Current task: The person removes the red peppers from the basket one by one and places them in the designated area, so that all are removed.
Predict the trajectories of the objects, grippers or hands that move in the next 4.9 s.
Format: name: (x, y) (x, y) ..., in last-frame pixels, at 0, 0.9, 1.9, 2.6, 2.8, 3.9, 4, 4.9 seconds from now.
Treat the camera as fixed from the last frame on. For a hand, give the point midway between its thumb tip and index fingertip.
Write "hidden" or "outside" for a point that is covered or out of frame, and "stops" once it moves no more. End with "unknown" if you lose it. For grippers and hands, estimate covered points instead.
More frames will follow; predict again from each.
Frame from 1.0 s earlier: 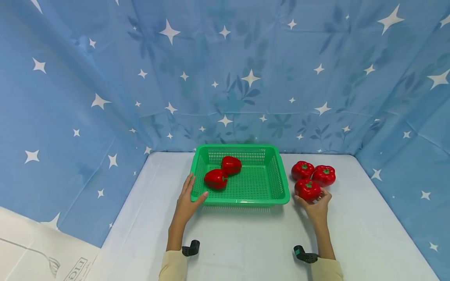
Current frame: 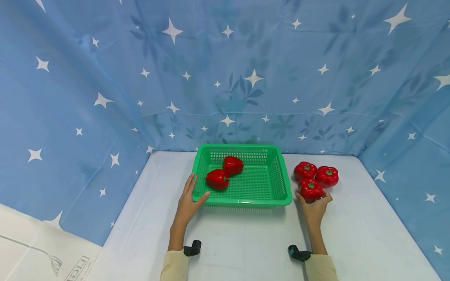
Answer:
right hand: (315, 192) (315, 191) (323, 191) (327, 183) (327, 176) (254, 152) (251, 154) (236, 159)

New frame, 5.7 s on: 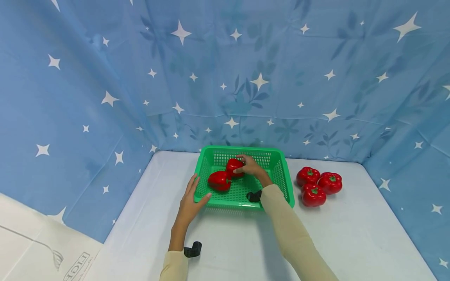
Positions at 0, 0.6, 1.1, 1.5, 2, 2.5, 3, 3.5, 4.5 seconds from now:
red bell pepper: (236, 168) (235, 168) (235, 169) (236, 168) (238, 166) (241, 163) (244, 160) (247, 161) (260, 156)
right hand: (238, 164) (237, 164) (238, 166) (240, 165) (242, 163) (245, 160) (247, 157) (251, 158) (265, 154)

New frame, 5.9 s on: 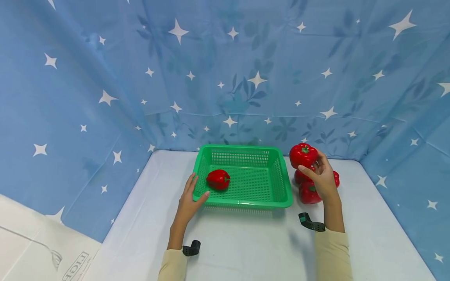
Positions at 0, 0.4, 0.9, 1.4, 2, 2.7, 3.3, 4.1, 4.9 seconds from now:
red bell pepper: (303, 156) (324, 163) (341, 182) (343, 197) (338, 198) (337, 199) (336, 198) stops
right hand: (310, 157) (331, 166) (348, 183) (352, 199) (345, 200) (344, 201) unknown

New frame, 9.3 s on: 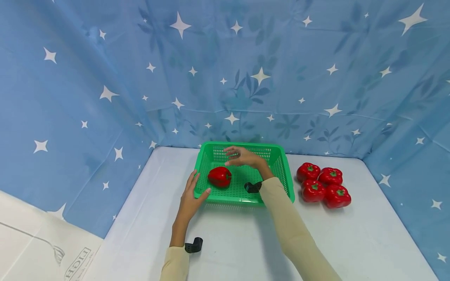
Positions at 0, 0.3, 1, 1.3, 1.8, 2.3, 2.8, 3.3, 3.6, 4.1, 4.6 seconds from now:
red bell pepper: (220, 177) (220, 177) (220, 177) (220, 177) (220, 177) (222, 175) (223, 171) (227, 170) (229, 167) (233, 161) (237, 154)
right hand: (229, 158) (228, 162) (224, 170) (224, 170) (222, 173) (223, 171) (225, 169) (229, 166) (233, 163) (238, 156) (243, 149)

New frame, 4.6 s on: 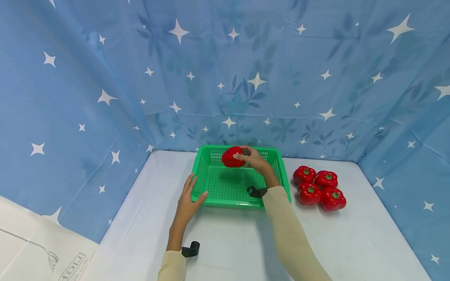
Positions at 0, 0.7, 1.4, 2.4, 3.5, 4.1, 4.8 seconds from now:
red bell pepper: (234, 157) (238, 156) (245, 158) (274, 164) (308, 179) (322, 200) (319, 214)
right hand: (240, 152) (245, 152) (253, 153) (281, 157) (314, 176) (325, 198) (324, 210)

